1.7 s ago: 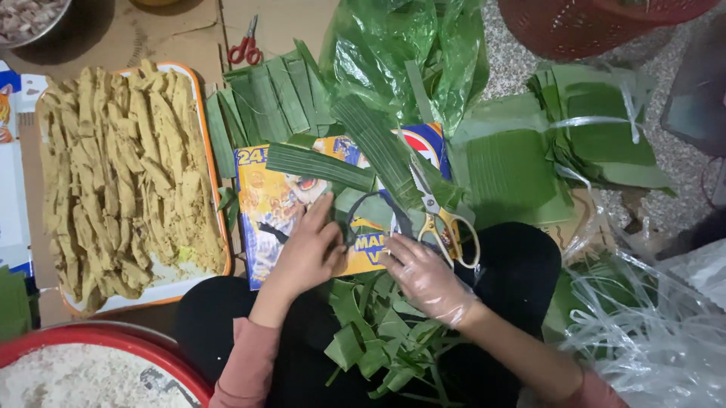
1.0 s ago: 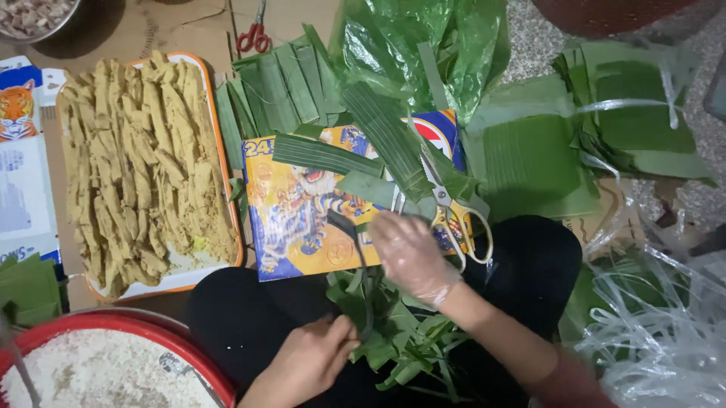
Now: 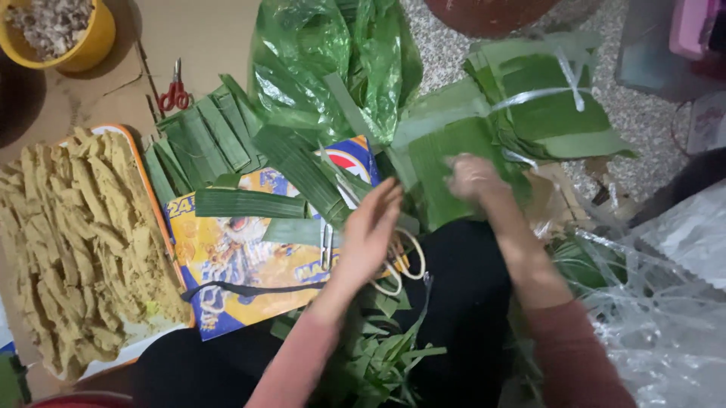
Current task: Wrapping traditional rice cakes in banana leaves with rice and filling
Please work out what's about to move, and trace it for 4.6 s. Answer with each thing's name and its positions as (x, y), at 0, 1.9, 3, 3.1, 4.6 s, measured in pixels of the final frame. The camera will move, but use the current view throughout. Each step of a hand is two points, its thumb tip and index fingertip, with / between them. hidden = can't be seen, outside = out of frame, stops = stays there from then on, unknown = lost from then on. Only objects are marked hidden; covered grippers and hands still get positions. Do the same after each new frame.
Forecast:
banana leaf wrapper: (454, 168) (288, 268) (256, 248) (261, 241) (261, 218)
small metal spoon: outside outside outside outside (180, 319)
left hand: (390, 211)/(389, 184) (229, 274)/(234, 251) (230, 266)/(228, 256) (236, 261)/(230, 251) (240, 240)/(245, 237)
right hand: (447, 179)/(449, 172) (363, 267)/(380, 270) outside outside (167, 303)/(162, 302)

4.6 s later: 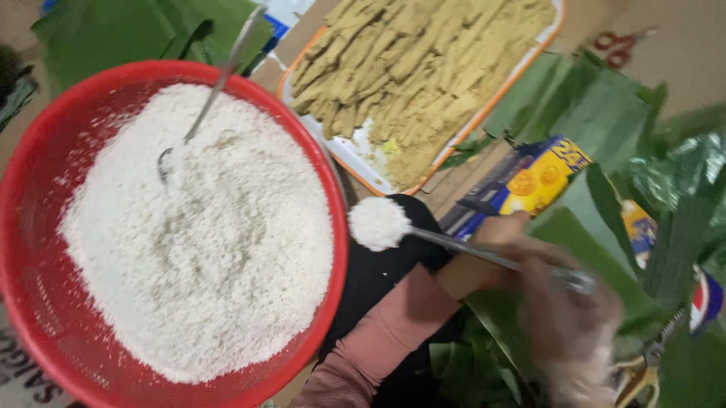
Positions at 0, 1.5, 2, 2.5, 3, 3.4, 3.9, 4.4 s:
banana leaf wrapper: (567, 255) (580, 292) (600, 275) (621, 270) (574, 302) (588, 322) (587, 316) (581, 303)
small metal spoon: (459, 246) (607, 282) (332, 217) stops
yellow filling stick: hidden hidden hidden (472, 71) (596, 232) (592, 314) (605, 307) (572, 277)
left hand: (530, 242)/(525, 237) (548, 264)/(546, 246) (558, 277)/(555, 256) (549, 267)/(543, 268) (544, 279)/(560, 269) (546, 281)/(551, 259) (547, 274)/(553, 255) (532, 272)/(531, 254)
right hand: (529, 268)/(521, 256) (704, 330)/(689, 315) (436, 128)/(436, 118) (465, 89)/(499, 47) (600, 258)/(619, 227) (567, 328)/(610, 321) (589, 317)/(610, 316) (366, 210)/(378, 164)

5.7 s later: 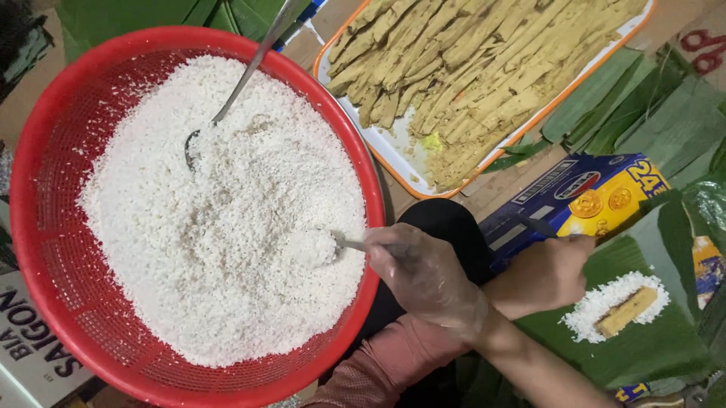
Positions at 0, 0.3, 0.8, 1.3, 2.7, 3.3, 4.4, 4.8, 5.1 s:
banana leaf wrapper: (618, 308) (630, 322) (600, 339) (587, 339) (562, 318) (590, 345) (618, 355) (612, 352) (601, 350)
small metal spoon: (354, 245) (387, 254) (629, 406) (633, 383) hidden (361, 274) stops
left hand: (508, 245)/(515, 221) (495, 240)/(504, 214) (553, 288)/(568, 264) (553, 284)/(566, 269) (537, 277)/(543, 263) (576, 320)/(573, 305) (609, 353)/(586, 348) (587, 350)/(583, 328) (586, 344)/(580, 336)
right hand: (374, 246)/(365, 240) (411, 269)/(405, 259) outside outside outside (594, 391)/outside (628, 386)/(634, 378) (599, 403)/(609, 381) (588, 368)/(607, 352)

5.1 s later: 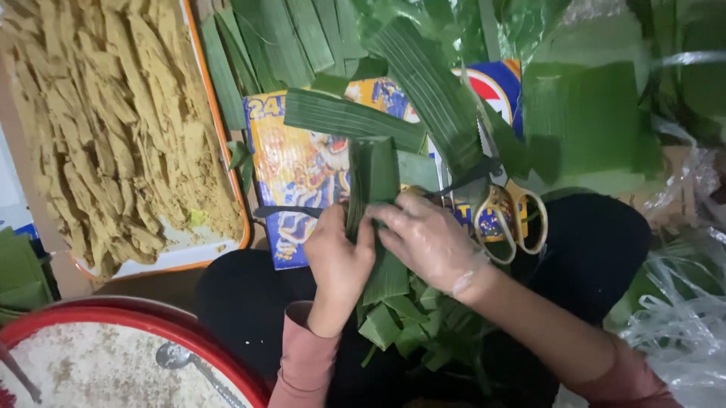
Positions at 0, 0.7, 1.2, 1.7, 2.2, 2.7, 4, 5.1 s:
black tying strap: (306, 212) (306, 212) (306, 212) (306, 212) (330, 217) (390, 178) (389, 228) (394, 218)
banana leaf wrapper: (377, 215) (382, 217) (384, 206) (395, 191) (386, 167) (378, 202) (382, 203) (390, 211)
left hand: (371, 222)/(357, 226) (379, 226)/(361, 212) (399, 229)/(368, 213) (413, 219)/(385, 203) (392, 229)/(367, 218) (396, 220)/(382, 215) (394, 228)/(383, 218) (370, 231)/(366, 226)
right hand: (383, 236)/(373, 216) (402, 241)/(387, 191) (403, 220)/(405, 221) (407, 282)/(400, 274) (346, 239)/(342, 223) (416, 210)/(415, 207) (387, 205)/(378, 196) (414, 209)/(415, 206)

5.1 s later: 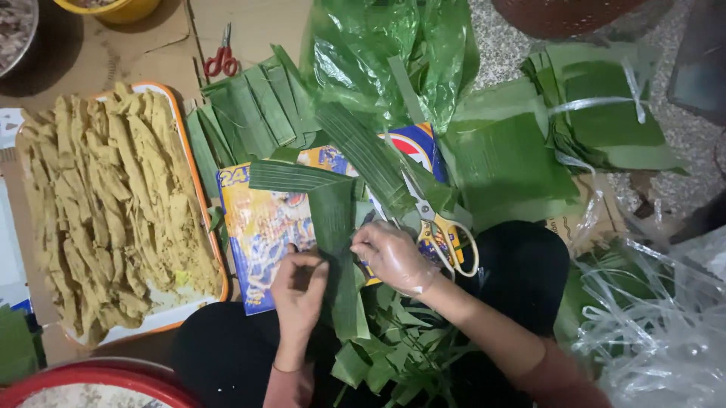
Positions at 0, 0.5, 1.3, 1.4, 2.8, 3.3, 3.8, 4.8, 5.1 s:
black tying strap: (338, 256) (329, 264) (327, 261) (329, 260) (323, 261) (331, 256) hidden hidden hidden
banana leaf wrapper: (338, 252) (329, 256) (329, 256) (329, 256) (322, 253) (329, 250) (342, 285) (354, 296) (334, 263)
large yellow-handled scissors: (431, 221) (431, 221) (431, 221) (431, 221) (431, 221) (431, 221) (431, 221) (404, 300) (430, 269)
left hand: (323, 272)/(318, 267) (320, 281)/(311, 280) (312, 257)/(314, 261) (313, 257)/(314, 260) (331, 266)/(321, 266) (345, 291)/(310, 269) (340, 277)/(317, 235) (369, 300)/(366, 274) (351, 288)/(346, 247)
right hand: (359, 249)/(360, 245) (353, 251)/(356, 249) (352, 248)/(351, 246) (353, 247)/(355, 245) (337, 265)/(332, 267) (316, 229)/(330, 191) (330, 317)/(324, 270) (413, 331)/(401, 282) (423, 331)/(424, 232)

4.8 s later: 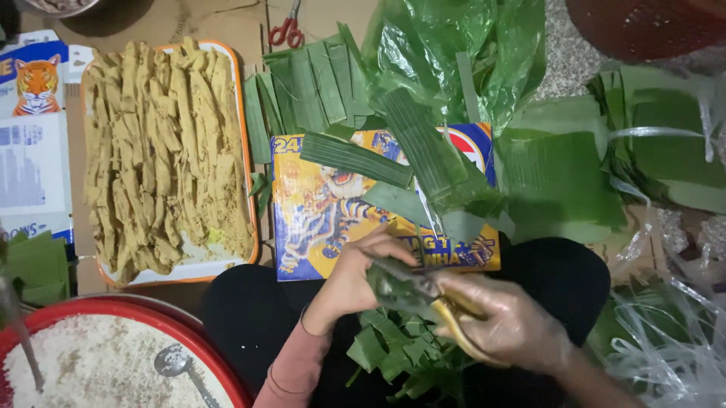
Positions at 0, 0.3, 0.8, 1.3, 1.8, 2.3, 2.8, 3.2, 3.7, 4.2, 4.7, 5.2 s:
banana leaf wrapper: (395, 283) (381, 247) (398, 268) (402, 283) (402, 283) (389, 276) (387, 275) (389, 270) (382, 270) (379, 262) (380, 270) (381, 270)
large yellow-handled scissors: (442, 297) (476, 270) (461, 281) (448, 252) (426, 235) stops
dark ribbed banana leaf strip: (356, 160) (356, 160) (356, 160) (356, 160) (356, 160) (356, 160) (356, 160) (356, 160) (356, 160) (356, 160) (339, 161) (363, 159)
left hand: (409, 291)/(411, 264) (395, 275)/(396, 234) (409, 286)/(414, 260) (426, 294)/(414, 257) (422, 287)/(408, 262) (415, 281)/(400, 253) (412, 289)/(401, 244) (396, 277)/(395, 249) (385, 270)/(397, 254) (363, 271)/(385, 251) (385, 273)/(384, 254) (386, 268)/(377, 256)
right hand: (446, 330)/(442, 278) (461, 330)/(476, 232) (447, 320)/(466, 233) (446, 279)/(462, 265) (408, 288)/(404, 262) (422, 278)/(406, 255) (407, 268)/(408, 249) (407, 274)/(402, 252) (400, 267)/(384, 247) (403, 278)/(375, 256) (372, 191)/(375, 177) (373, 210)/(395, 170)

